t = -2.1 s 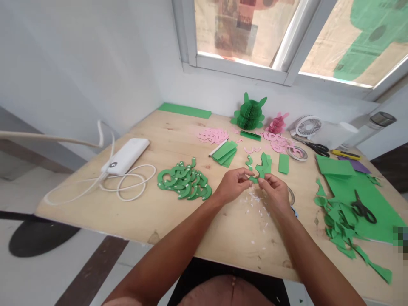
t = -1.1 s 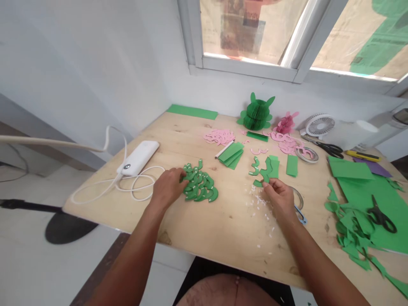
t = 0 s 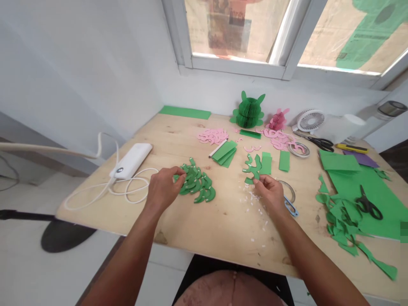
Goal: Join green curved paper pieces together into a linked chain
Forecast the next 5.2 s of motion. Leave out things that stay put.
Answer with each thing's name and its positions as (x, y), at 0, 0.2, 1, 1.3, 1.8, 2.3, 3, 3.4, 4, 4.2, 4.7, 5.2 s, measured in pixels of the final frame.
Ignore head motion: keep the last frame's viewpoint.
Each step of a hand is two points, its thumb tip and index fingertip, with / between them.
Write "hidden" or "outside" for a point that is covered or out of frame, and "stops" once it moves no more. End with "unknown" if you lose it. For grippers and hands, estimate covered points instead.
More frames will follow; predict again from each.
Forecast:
green wavy paper piece with white tape dots: (184, 177) (187, 174) (226, 167) (244, 165) (247, 167) (252, 171) stops
left hand: (183, 176)/(185, 177) (183, 173)/(183, 174) (229, 164)/(226, 160) (244, 164)/(243, 161) (245, 168)/(241, 166) (250, 173)/(249, 174) (249, 173)/(246, 174) stops

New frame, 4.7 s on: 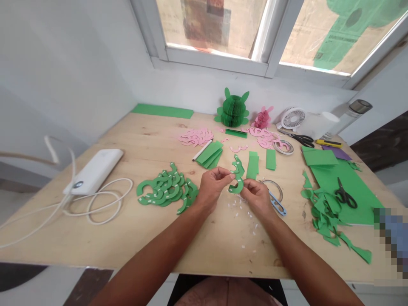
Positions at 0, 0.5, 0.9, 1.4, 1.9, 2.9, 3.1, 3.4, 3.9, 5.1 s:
left hand: (237, 176)/(232, 177) (237, 177)/(231, 176) (235, 176)/(230, 175) (236, 176)/(233, 171) (237, 178)/(237, 171) (235, 175)/(237, 171) (236, 176)/(236, 173) (235, 176)/(235, 173) (240, 178)/(237, 175) (238, 177)/(235, 180)

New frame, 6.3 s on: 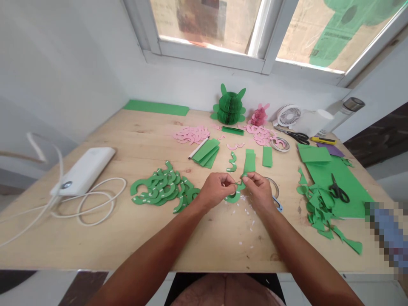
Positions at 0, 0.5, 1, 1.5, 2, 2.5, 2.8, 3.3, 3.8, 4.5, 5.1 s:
green wavy paper piece: (239, 189) (239, 189) (235, 196) (238, 207) (241, 208) (244, 207) (244, 206) (241, 200) (240, 199) (242, 202) (242, 203)
green wavy paper piece with white tape dots: (238, 189) (238, 189) (234, 196) (238, 207) (240, 208) (243, 206) (243, 205) (240, 199) (240, 198) (241, 201) (241, 202)
left hand: (237, 188)/(235, 190) (237, 189)/(236, 191) (237, 180)/(239, 177) (239, 189)/(241, 186) (239, 188)/(238, 187) (239, 188)/(238, 186) (238, 187)/(237, 186) (237, 181)/(237, 183) (237, 179)/(235, 182) (235, 182)/(236, 183) (236, 183)/(237, 183)
right hand: (243, 179)/(243, 179) (244, 179)/(243, 178) (240, 185)/(238, 184) (238, 191)/(237, 193) (239, 190)/(234, 191) (240, 189)/(239, 193) (239, 188)/(238, 192) stops

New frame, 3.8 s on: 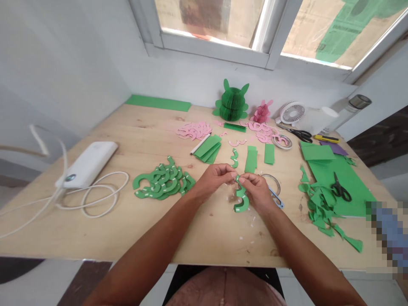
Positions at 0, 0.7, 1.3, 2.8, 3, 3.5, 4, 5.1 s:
green wavy paper piece: (242, 195) (244, 198) (244, 198) (244, 201) (244, 201) (242, 200) (239, 195) (237, 177)
green wavy paper piece with white tape dots: (242, 194) (243, 197) (243, 198) (244, 200) (243, 201) (241, 199) (238, 194) (236, 176)
left hand: (239, 175)/(237, 178) (237, 178)/(238, 179) (238, 179)/(239, 179) (238, 180)/(237, 183) (237, 180)/(237, 181) (237, 177)/(238, 181) (239, 178)/(234, 180) (234, 169)/(230, 174)

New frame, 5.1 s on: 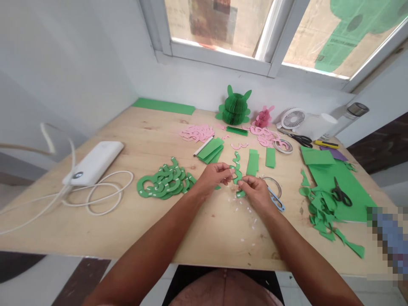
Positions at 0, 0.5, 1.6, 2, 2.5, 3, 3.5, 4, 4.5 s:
left hand: (236, 171)/(232, 176) (238, 175)/(233, 176) (243, 183)/(238, 186) (244, 185)/(238, 187) (245, 189)/(238, 192) (239, 175)/(237, 179) (239, 175)/(237, 177) (240, 176)/(239, 178) (240, 177)/(242, 177)
right hand: (239, 182)/(238, 187) (243, 178)/(240, 182) (244, 177)/(244, 184) (245, 176)/(244, 181) (244, 178)/(243, 180) (242, 179)/(240, 181) (245, 178)/(242, 184) (246, 178)/(244, 187) (244, 178)/(242, 177)

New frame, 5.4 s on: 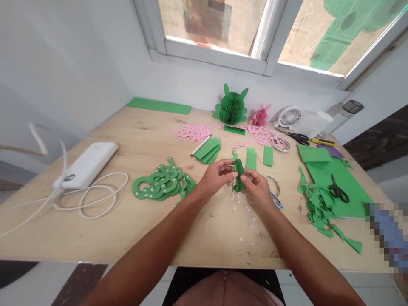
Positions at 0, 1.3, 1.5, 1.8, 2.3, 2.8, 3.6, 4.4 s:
green wavy paper piece: (240, 173) (239, 179) stops
left hand: (240, 175)/(237, 163) (236, 175)/(239, 174) stops

